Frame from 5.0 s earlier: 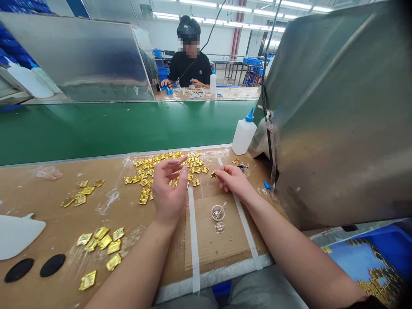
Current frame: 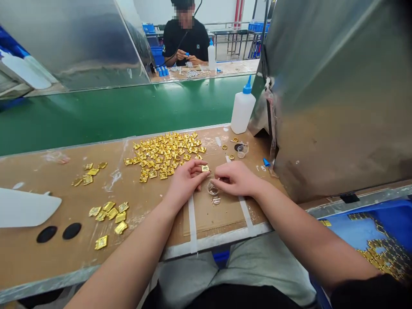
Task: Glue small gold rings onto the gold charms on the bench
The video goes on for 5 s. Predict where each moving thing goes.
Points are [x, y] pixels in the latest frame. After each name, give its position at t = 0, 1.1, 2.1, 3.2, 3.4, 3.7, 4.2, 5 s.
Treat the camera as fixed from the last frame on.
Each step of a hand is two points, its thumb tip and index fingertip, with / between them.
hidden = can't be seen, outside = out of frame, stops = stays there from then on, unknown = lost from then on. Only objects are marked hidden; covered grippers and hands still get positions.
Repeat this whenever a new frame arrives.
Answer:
thin glue applicator stick: [213, 181] [219, 171] [214, 169] [215, 167] [213, 168] [214, 167] [216, 184] [219, 185]
left hand: [212, 172]/[208, 166] [214, 175]/[211, 168] [214, 176]/[211, 169] [215, 176]/[211, 169] [215, 176]/[211, 170] [215, 176]/[211, 169] [212, 172]/[209, 166] [205, 166]/[205, 157]
right hand: [212, 181]/[225, 185] [222, 162]/[235, 169] [216, 161]/[227, 169] [218, 161]/[230, 170] [215, 161]/[228, 170] [216, 162]/[228, 169] [216, 176]/[233, 181] [220, 173]/[224, 172]

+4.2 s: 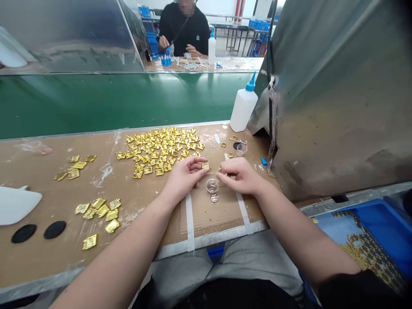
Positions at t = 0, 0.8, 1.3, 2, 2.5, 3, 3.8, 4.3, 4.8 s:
square gold charm: [205, 166] [201, 159] [200, 155] [198, 153] [196, 153] [197, 153] [199, 154] [205, 162] [205, 163]
small gold ring: [220, 169] [218, 167] [208, 156] [208, 154] [210, 154] [212, 150] [206, 154] [210, 157] [206, 162]
left hand: [212, 169]/[208, 163] [205, 163]/[205, 153] [203, 159]/[203, 150] [202, 157]/[199, 148] [202, 157]/[197, 149] [203, 158]/[198, 150] [205, 159]/[201, 151] [208, 168]/[207, 159] [208, 169]/[210, 162]
right hand: [216, 173]/[233, 179] [219, 170]/[222, 170] [209, 158]/[209, 159] [208, 154]/[204, 152] [207, 154]/[207, 152] [210, 151]/[210, 150] [207, 155]/[202, 153] [211, 156]/[207, 153] [208, 161]/[209, 161]

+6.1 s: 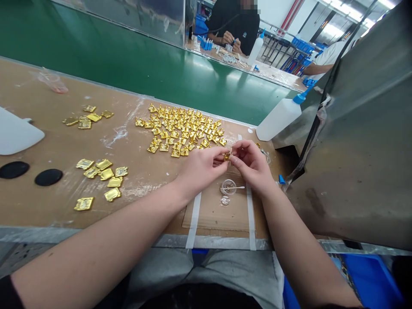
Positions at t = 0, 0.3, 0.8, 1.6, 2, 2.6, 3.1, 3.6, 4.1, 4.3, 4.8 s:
square gold charm: [227, 157] [228, 154] [235, 153] [239, 160] [240, 162] [230, 149] [232, 151] [234, 152] [236, 164] [237, 166] [241, 168]
small gold ring: [229, 155] [230, 154] [236, 158] [237, 164] [238, 165] [230, 154] [232, 156] [235, 157] [239, 159] [238, 161] [243, 163]
left hand: [228, 163]/[234, 154] [227, 160]/[235, 150] [230, 160]/[240, 151] [230, 164]/[243, 157] [229, 167]/[244, 159] [233, 152]/[229, 145] [233, 155]/[228, 142] [234, 158]/[231, 141] [239, 170]/[238, 163] [239, 172]/[238, 166] [234, 171]/[244, 168]
right hand: [231, 158]/[233, 149] [231, 158]/[235, 148] [234, 167]/[232, 149] [236, 173]/[236, 152] [238, 174]/[239, 153] [232, 160]/[232, 148] [232, 158]/[230, 151] [236, 156]/[232, 152] [240, 167]/[232, 164] [243, 168]/[231, 166] [247, 177]/[249, 169]

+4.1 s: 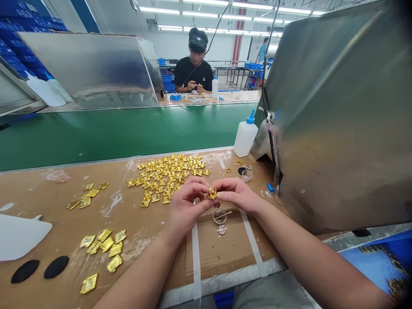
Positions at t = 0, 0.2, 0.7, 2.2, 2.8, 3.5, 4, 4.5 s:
square gold charm: [212, 196] [212, 198] [212, 201] [214, 208] [214, 208] [214, 201] [219, 192] [214, 197]
small gold ring: [212, 191] [212, 193] [213, 195] [215, 202] [216, 202] [213, 195] [222, 190] [215, 199]
left hand: [216, 200]/[213, 194] [216, 202]/[212, 198] [211, 203]/[214, 200] [216, 209]/[213, 205] [216, 210]/[213, 205] [207, 202]/[210, 201] [212, 204]/[205, 187] [209, 196]/[208, 185]
right hand: [214, 197]/[210, 196] [216, 199]/[209, 199] [218, 207]/[218, 200] [219, 214]/[219, 207] [218, 215]/[218, 208] [214, 213]/[214, 199] [221, 202]/[218, 195] [217, 199]/[213, 191]

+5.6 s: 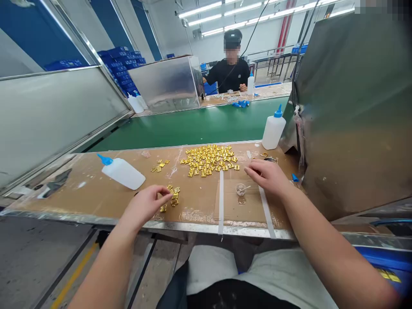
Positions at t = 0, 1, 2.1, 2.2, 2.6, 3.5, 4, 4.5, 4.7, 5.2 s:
square gold charm: [173, 198] [234, 159] [238, 169] [239, 170] stops
thin glue applicator stick: [245, 189] [243, 186] [245, 166] [244, 166] [243, 167] [242, 185] [246, 170] stops
left hand: [175, 193]/[171, 195] [237, 162]/[233, 161] [241, 172]/[241, 166] [242, 173]/[242, 167] [243, 173]/[242, 168] stops
right hand: [246, 170]/[253, 179] [244, 184]/[252, 188] [249, 162]/[258, 171] [248, 162]/[257, 171] [248, 163]/[256, 171] [246, 186]/[254, 186] [250, 165]/[260, 172] [248, 165]/[257, 172] stops

